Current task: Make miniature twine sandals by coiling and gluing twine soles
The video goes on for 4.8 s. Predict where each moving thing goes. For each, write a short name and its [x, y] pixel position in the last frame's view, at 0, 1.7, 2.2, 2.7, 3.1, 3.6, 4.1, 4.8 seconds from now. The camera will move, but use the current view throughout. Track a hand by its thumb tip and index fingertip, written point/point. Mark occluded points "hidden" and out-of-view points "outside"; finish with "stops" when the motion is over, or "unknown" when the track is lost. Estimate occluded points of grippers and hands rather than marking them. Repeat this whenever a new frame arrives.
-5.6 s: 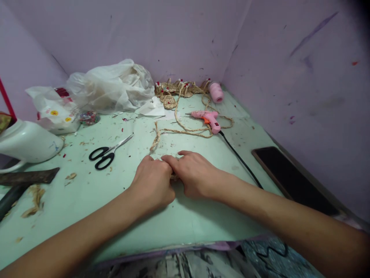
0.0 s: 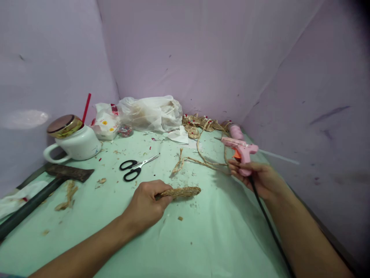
pink hot glue gun: [242, 150] [229, 202] [228, 202] [227, 202] [230, 201] [252, 182] [259, 171] [258, 169]
left hand: [169, 196]/[172, 202] [169, 197]/[175, 202] [169, 198]/[175, 203] [169, 198]/[176, 202] [166, 198]/[177, 196] [173, 195]/[173, 198] stops
right hand: [237, 168]/[234, 162] [228, 217]/[222, 218] [227, 218]/[220, 217] [228, 217]/[222, 216] [230, 217]/[222, 212] [250, 199]/[237, 195] [259, 184]/[244, 181] [255, 186]/[246, 183]

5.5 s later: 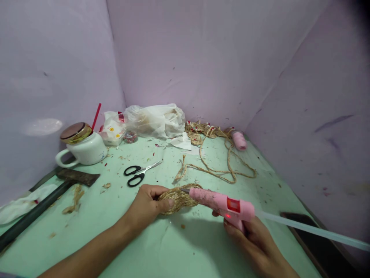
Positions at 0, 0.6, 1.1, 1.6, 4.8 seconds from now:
coiled twine sandal sole: [179, 198] [180, 196] [169, 189] [173, 195] [183, 230]
pink hot glue gun: [227, 206] [252, 182] [252, 161] hidden [239, 157]
left hand: [178, 204]/[178, 207] [175, 199]/[174, 202] [170, 189]/[170, 188] [173, 187]/[174, 190] unknown
right hand: [225, 225]/[216, 213] [247, 199]/[238, 197] [253, 162]/[249, 163] unknown

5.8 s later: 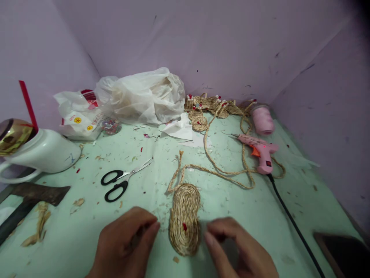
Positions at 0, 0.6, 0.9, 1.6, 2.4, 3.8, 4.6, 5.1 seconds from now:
coiled twine sandal sole: [185, 219] [201, 217] [212, 215] [206, 196] [209, 191] [211, 195] [210, 189] [208, 187]
black-handled scissors: [125, 178] [125, 178] [125, 178] [121, 183] outside [184, 260] [172, 234] [178, 249]
left hand: [157, 226]/[154, 224] [175, 249]/[178, 243] [133, 196]/[138, 190] [100, 195]/[112, 190] [153, 275]/[179, 277] [161, 258]/[181, 260] [150, 235]/[168, 227] [159, 254]/[177, 245]
right hand: [210, 226]/[206, 221] [199, 218]/[194, 205] [208, 212]/[202, 200] [222, 238]/[210, 209] [231, 255]/[214, 203] [241, 268]/[200, 221] [235, 256]/[204, 204] [226, 243]/[215, 199]

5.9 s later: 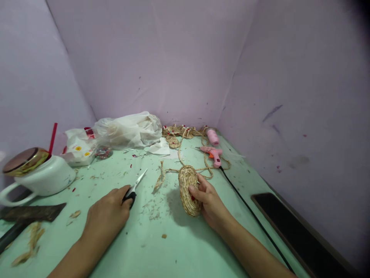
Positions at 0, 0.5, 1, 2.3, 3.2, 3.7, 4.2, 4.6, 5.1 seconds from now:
coiled twine sandal sole: [190, 191] [184, 198] [166, 215] [165, 215] [153, 202] stops
black-handled scissors: [134, 189] [127, 187] [120, 192] stops
left hand: [126, 197]/[129, 188] [136, 194]/[136, 191] [158, 209]/[157, 210] [166, 230]/[155, 222] [151, 210]/[141, 210] stops
right hand: [187, 186]/[186, 173] [181, 197]/[183, 188] [186, 193]/[186, 182] [177, 215]/[170, 218] [179, 219]/[177, 224] [183, 218]/[182, 224] [186, 216]/[192, 219] [180, 215]/[177, 212] [177, 218]/[175, 221]

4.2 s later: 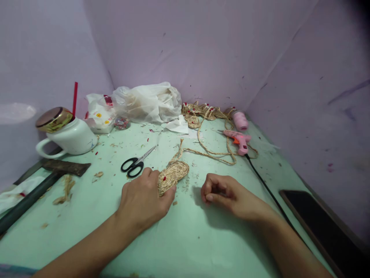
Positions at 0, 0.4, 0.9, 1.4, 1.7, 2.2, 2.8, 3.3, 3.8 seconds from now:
right hand: [206, 195]/[213, 200] [198, 193]/[194, 190] [193, 195]/[190, 197] [203, 186]/[206, 194] [190, 184]/[188, 186] [193, 187]/[189, 189] [195, 180]/[191, 180] [188, 188]/[184, 189] [191, 189]/[189, 192]

